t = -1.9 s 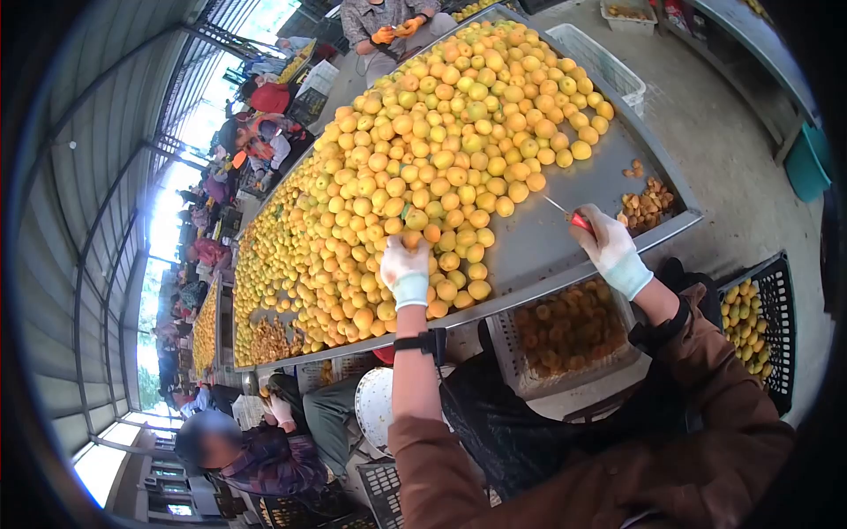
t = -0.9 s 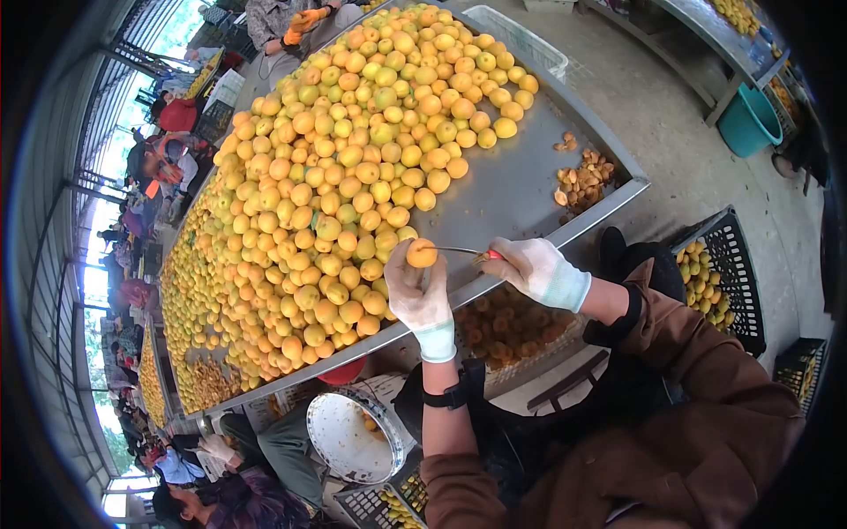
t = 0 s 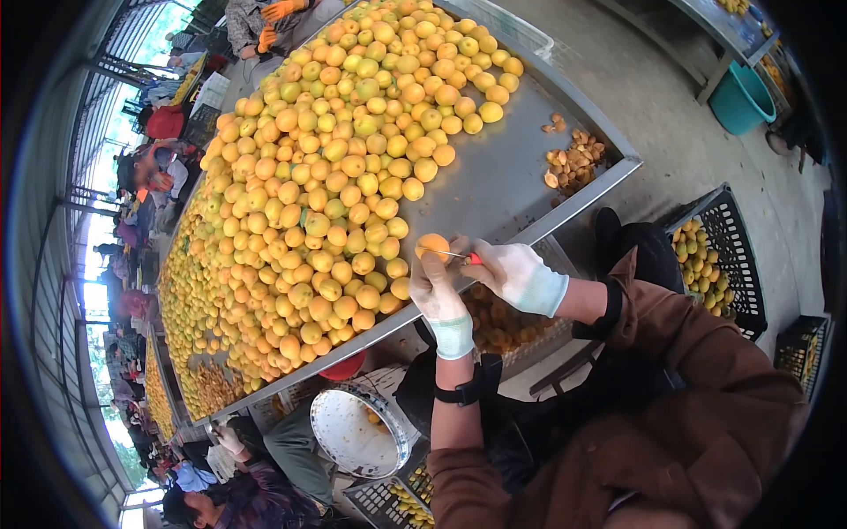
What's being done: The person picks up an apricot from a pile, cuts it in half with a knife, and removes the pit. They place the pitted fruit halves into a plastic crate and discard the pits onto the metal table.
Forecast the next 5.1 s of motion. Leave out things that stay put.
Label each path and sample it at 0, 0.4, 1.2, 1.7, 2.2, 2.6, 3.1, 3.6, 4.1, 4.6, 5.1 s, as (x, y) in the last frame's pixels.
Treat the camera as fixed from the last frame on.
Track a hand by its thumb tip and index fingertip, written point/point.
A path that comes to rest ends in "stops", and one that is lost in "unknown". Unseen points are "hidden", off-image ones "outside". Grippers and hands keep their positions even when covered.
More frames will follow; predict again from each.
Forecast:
red-handled knife: (466, 257) (459, 253) (478, 237) (480, 265) (523, 216) (531, 237) (536, 218) (527, 215) (539, 171) (479, 228) (562, 141)
orange apricot: (431, 247) (434, 246) (470, 260) (402, 271) (439, 261) (447, 255) (455, 251) (460, 248) (459, 239) (476, 252) hidden
left hand: (429, 251)/(440, 242) (428, 251)/(441, 240) (485, 264)/(467, 243) (376, 270)/(398, 248) (421, 256)/(442, 247) (431, 253)/(446, 240) (445, 247)/(455, 240) (434, 249)/(447, 239) (435, 230)/(463, 229) (458, 242)/(469, 233) (521, 299)/(496, 288)
right hand: (468, 272)/(481, 261) (471, 269)/(470, 267) (481, 266)/(481, 257) (490, 289)/(482, 271) (503, 240)/(488, 231) (497, 262)/(485, 236) (510, 220)/(497, 218) (502, 212)/(490, 216) (512, 177)/(503, 184) (477, 245)/(477, 226) (552, 156)/(554, 131)

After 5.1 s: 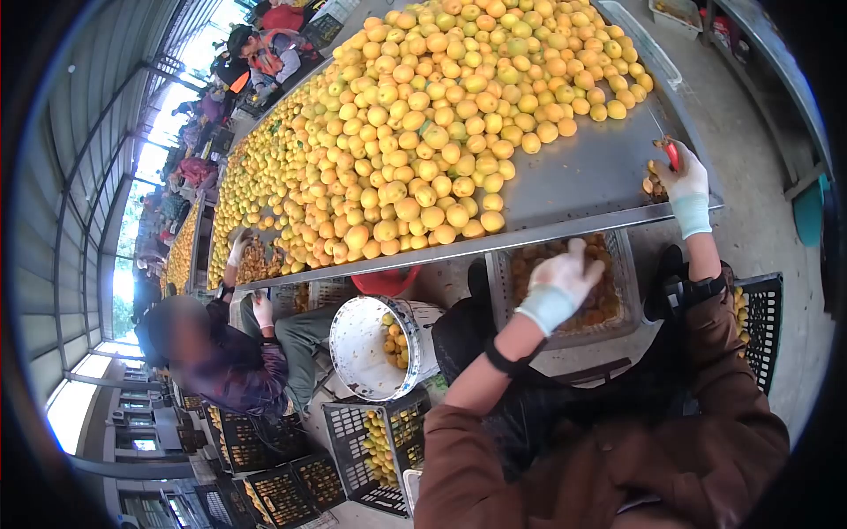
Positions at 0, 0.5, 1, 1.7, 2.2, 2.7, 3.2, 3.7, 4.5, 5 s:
red-handled knife: (670, 153) (635, 149) (607, 162) (603, 165) (600, 165) (584, 179) (586, 200) (568, 219) (569, 207) (562, 217)
yellow apricot: hidden hidden hidden hidden (357, 233) (415, 203) (522, 191) (515, 202) (536, 195) (540, 199)
left hand: (597, 265)/(577, 250) (403, 247)/(378, 247) (398, 245)/(380, 245) (376, 257)/(376, 257) (365, 238)/(343, 228) (388, 199)/(414, 185) (491, 171)/(527, 178) (484, 180)/(516, 194) (508, 187)/(550, 190) (542, 192)/(540, 194)
right hand: (659, 162)/(666, 144) (633, 164)/(643, 161) (611, 178)/(617, 172) (607, 182)/(612, 180) (605, 180)/(610, 178) (590, 198)/(579, 198) (591, 219)/(589, 208) (575, 231)/(580, 227) (569, 224)/(572, 222) (564, 228)/(570, 228)

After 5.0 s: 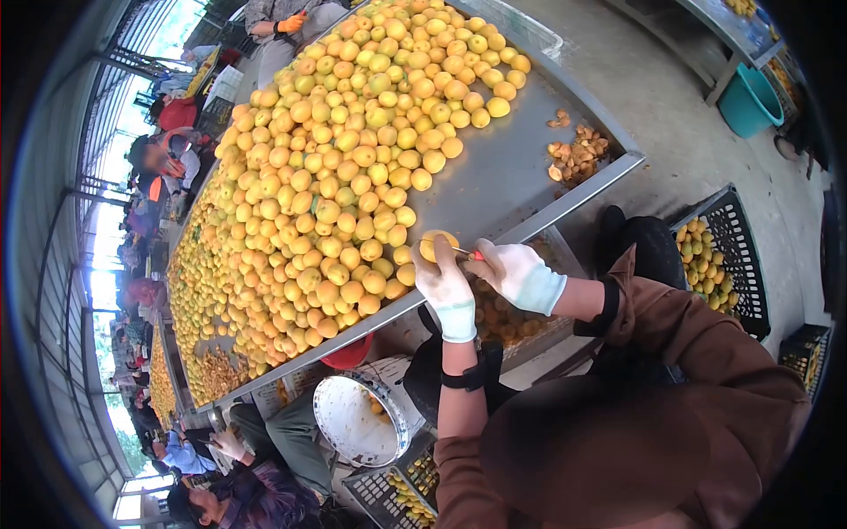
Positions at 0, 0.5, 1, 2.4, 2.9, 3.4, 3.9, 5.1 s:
red-handled knife: (467, 254) (480, 245) (489, 218) (508, 212) (526, 225) (525, 220) (524, 206) (519, 200)
yellow apricot: (438, 246) (399, 253) (484, 249) (425, 264) (451, 257) (456, 254) (460, 255) (453, 248)
left hand: (436, 239)/(438, 239) (400, 254)/(393, 246) (505, 253)/(472, 235) (394, 261)/(428, 243) (433, 251)/(447, 240) (444, 256)/(443, 242) (458, 248)/(446, 238) (429, 242)/(454, 235)
right hand: (471, 266)/(481, 260) (489, 256)/(483, 251) (490, 252)/(480, 236) (496, 237)/(488, 225) (499, 246)/(490, 232) (497, 237)/(488, 223) (497, 224)/(490, 214) (500, 194)/(488, 207)

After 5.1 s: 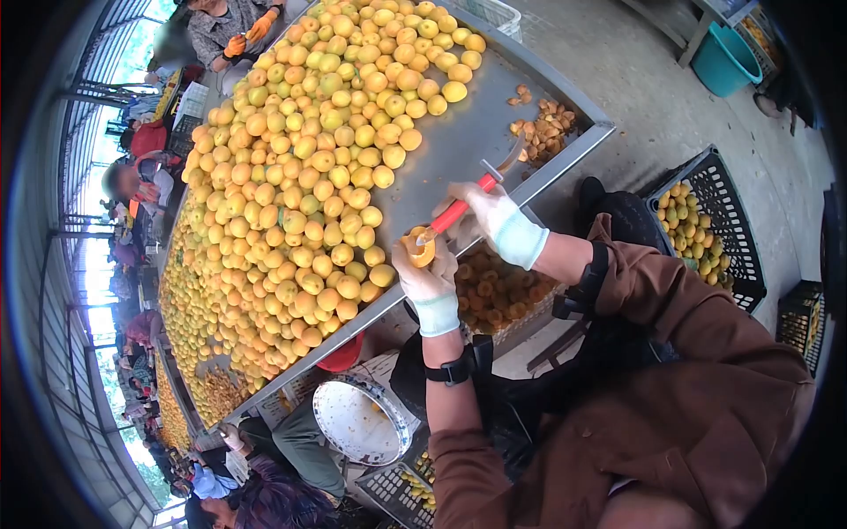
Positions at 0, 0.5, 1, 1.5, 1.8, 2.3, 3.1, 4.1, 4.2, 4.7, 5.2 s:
red-handled knife: (479, 189) (440, 244) (453, 239) (540, 99) (516, 121) (463, 156) (448, 193) (442, 234) stops
yellow apricot: (418, 246) (436, 262) (460, 263) (494, 283) hidden hidden hidden hidden hidden hidden hidden
yellow-orange apricot: hidden hidden hidden hidden hidden (328, 310) (382, 220) (382, 237) (385, 236) (402, 235) (415, 232)
left hand: (393, 243)/(418, 233) (411, 239)/(442, 246) (434, 235)/(469, 254) (476, 279)/(470, 266) (345, 319)/(337, 322) (338, 307)/(329, 312) (372, 234)/(371, 201) (371, 251)/(370, 217) (373, 250)/(376, 217) (383, 250)/(409, 222) (395, 243)/(417, 220)
right hand: (458, 185)/(447, 200) (449, 270)/(448, 241) (453, 251)/(451, 236) (526, 113)/(543, 102) (514, 131)/(520, 117) (474, 170)/(480, 162) (465, 207)/(464, 202) (447, 251)/(462, 237) (445, 253)/(462, 240) (439, 254)/(450, 241) (439, 252)/(453, 240)

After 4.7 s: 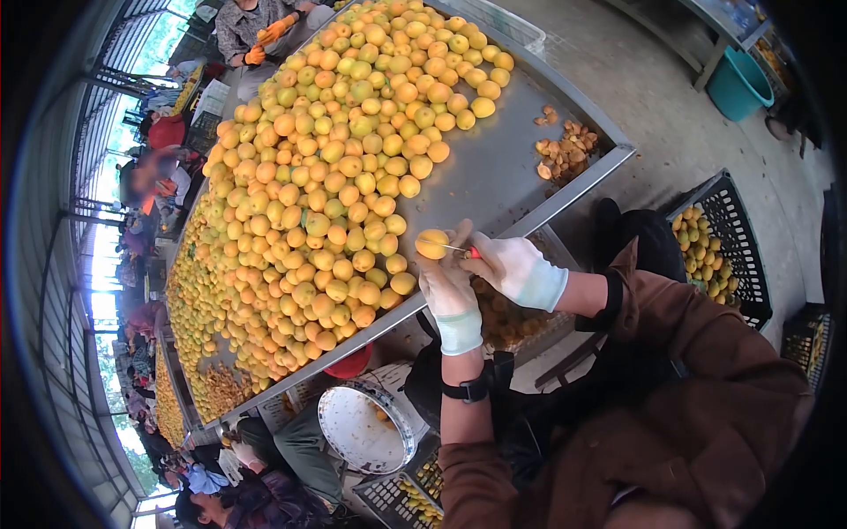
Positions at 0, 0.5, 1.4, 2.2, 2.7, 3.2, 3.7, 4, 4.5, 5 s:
red-handled knife: (466, 251) (469, 247) (468, 248) (485, 215) (492, 210) (492, 243) (531, 192) (526, 211) (528, 201) (517, 204)
yellow-orange apricot: (431, 243) (444, 241) (440, 242) (417, 249) (479, 250) (409, 251) (442, 246) (449, 240) (454, 245) (457, 245)
left hand: (413, 256)/(438, 231) (425, 249)/(446, 229) (423, 246)/(455, 236) (420, 249)/(430, 245) (487, 250)/(477, 238) (397, 256)/(416, 241) (420, 243)/(445, 230) (432, 243)/(449, 226) (444, 249)/(458, 235) (437, 241)/(458, 231)
right hand: (467, 263)/(477, 252) (467, 261)/(480, 251) (469, 261)/(484, 250) (487, 236)/(484, 238) (483, 245)/(475, 235) (484, 255)/(477, 255) (511, 206)/(500, 199) (506, 220)/(493, 208) (505, 206)/(493, 213) (495, 198)/(486, 205)

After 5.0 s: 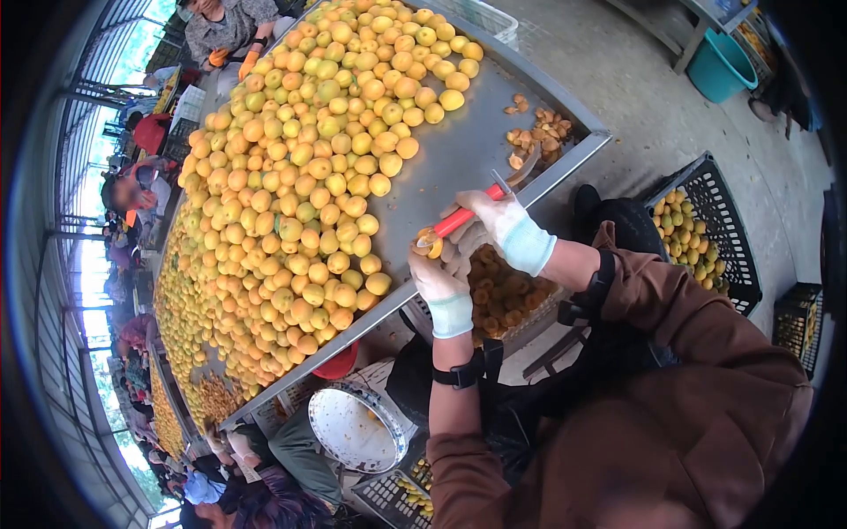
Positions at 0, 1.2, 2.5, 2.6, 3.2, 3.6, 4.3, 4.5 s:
red-handled knife: (486, 198) (494, 140) (462, 173) (457, 178) (444, 197) (439, 211) (429, 247) (431, 252)
yellow-orange apricot: (427, 243) (464, 258) hidden hidden hidden hidden hidden hidden
orange apricot: hidden hidden (282, 253) (285, 253) (332, 244) (396, 234) (372, 249) (378, 249)
left hand: (406, 241)/(428, 229) (460, 257)/(449, 245) (291, 250)/(273, 261) (296, 252)/(274, 257) (324, 246)/(339, 233) (360, 241)/(400, 214) (360, 255)/(378, 246) (364, 255)/(387, 248)
right hand: (462, 194)/(454, 202) (484, 158)/(487, 133) (462, 187)/(462, 172) (458, 192)/(459, 177) (447, 216)/(446, 200) (454, 238)/(444, 230) (438, 262)/(446, 246) (437, 266)/(450, 252)

